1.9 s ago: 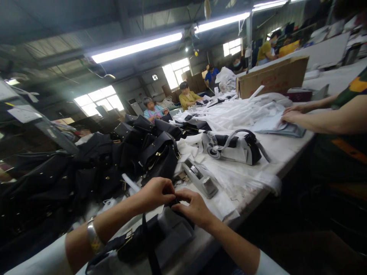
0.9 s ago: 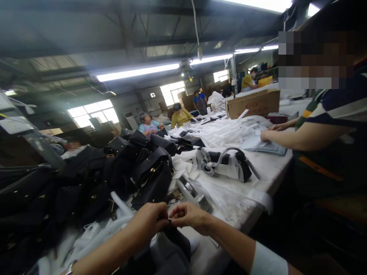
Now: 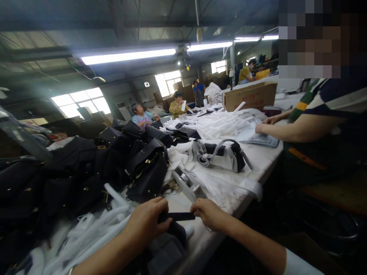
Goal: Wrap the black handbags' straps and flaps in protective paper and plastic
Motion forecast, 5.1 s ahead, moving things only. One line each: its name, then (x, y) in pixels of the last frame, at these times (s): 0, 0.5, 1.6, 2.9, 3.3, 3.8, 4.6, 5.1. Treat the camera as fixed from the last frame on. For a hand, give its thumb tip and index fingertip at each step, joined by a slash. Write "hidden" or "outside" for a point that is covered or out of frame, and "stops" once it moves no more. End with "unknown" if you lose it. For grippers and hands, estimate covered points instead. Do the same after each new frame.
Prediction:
black handbag with strap and white paper wrap: (165, 248) (166, 246) (154, 253) outside outside outside outside outside
left hand: (168, 219)/(167, 216) (168, 219)/(166, 217) (158, 213)/(156, 213) (140, 257)/(139, 246) (135, 271)/(137, 256) (134, 269)/(137, 259) (133, 266)/(136, 255) (132, 267)/(136, 256)
right hand: (195, 215)/(190, 215) (219, 212)/(210, 214) (172, 232)/(168, 219) (148, 258)/(145, 252) (144, 269)/(144, 267) (143, 266)/(142, 265) (145, 264)/(144, 262) (142, 263)/(142, 263)

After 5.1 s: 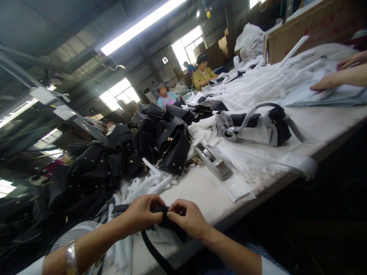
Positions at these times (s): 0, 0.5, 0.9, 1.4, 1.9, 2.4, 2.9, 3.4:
black handbag with strap and white paper wrap: (158, 229) (158, 229) (158, 229) (157, 228) (155, 225) (150, 231) (145, 234) (142, 230)
left hand: (162, 215)/(165, 209) (162, 215)/(165, 208) (161, 215)/(165, 208) (160, 216)/(163, 209) (161, 214)/(165, 202) (156, 220)/(162, 202) (156, 220)/(161, 203) (159, 221)/(161, 202)
right hand: (169, 215)/(169, 214) (168, 214)/(169, 214) (167, 214)/(168, 213) (164, 215)/(167, 212) (167, 220)/(168, 208) (164, 222)/(162, 210) (160, 220)/(159, 213) (163, 215)/(159, 209)

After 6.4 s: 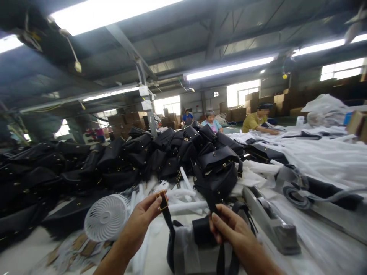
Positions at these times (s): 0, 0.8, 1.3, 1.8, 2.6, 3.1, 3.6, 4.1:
black handbag with strap and white paper wrap: (201, 246) (201, 251) (198, 253) (199, 247) (197, 253) (199, 254) (204, 246) (202, 246)
left hand: (162, 197)/(166, 192) (147, 208)/(150, 204) (159, 211)/(162, 199) (156, 208)/(158, 196) (152, 188)/(154, 185) (75, 163)/(72, 165) unknown
right hand: (211, 213)/(209, 219) (159, 213)/(158, 207) (155, 203)/(153, 200) (185, 204)/(192, 219) (157, 210)/(158, 205) (170, 205)/(169, 203) (165, 190)/(165, 187) (163, 160)/(163, 171)

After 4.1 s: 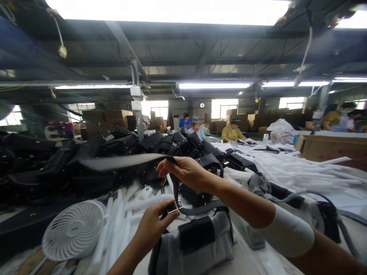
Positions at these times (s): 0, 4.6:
left hand: (180, 211)/(179, 200) (148, 190)/(148, 189)

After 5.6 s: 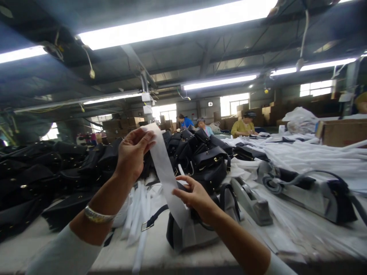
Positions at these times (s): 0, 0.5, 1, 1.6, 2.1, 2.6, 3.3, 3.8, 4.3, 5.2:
black handbag with strap and white paper wrap: (198, 227) (208, 216) (203, 217) (204, 216) hidden hidden (200, 217) (197, 221) (199, 221) (206, 218)
translucent white strap sleeve: (166, 174) (167, 213) (151, 239) (161, 233) (158, 251) (162, 245) (133, 198) (116, 179) (117, 186) (178, 175)
right hand: (173, 190)/(175, 181) (172, 221)/(170, 203) (192, 228)/(185, 218) (182, 244)/(184, 254) unknown

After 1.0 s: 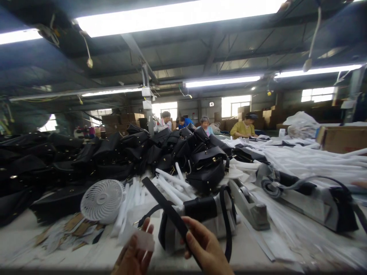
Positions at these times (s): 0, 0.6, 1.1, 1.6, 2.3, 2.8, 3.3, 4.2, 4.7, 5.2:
black handbag with strap and white paper wrap: (198, 220) (199, 219) hidden hidden (195, 221) (192, 225) (193, 225) (201, 220) (203, 216) (200, 223)
translucent white strap sleeve: (140, 241) (151, 235) (147, 254) (151, 248) (123, 196) (105, 175) (106, 182) (174, 174) (182, 177) (186, 170)
left hand: (147, 240)/(141, 228) (156, 239)/(155, 233) (139, 239)/(137, 231) (151, 234)/(148, 230) (149, 207)/(149, 203) (148, 182)/(148, 179) (151, 169)/(152, 165) (196, 166)/(193, 162) (209, 172)/(205, 168) (136, 169)/(144, 166)
right hand: (186, 232)/(179, 220) (174, 248)/(175, 259) unknown

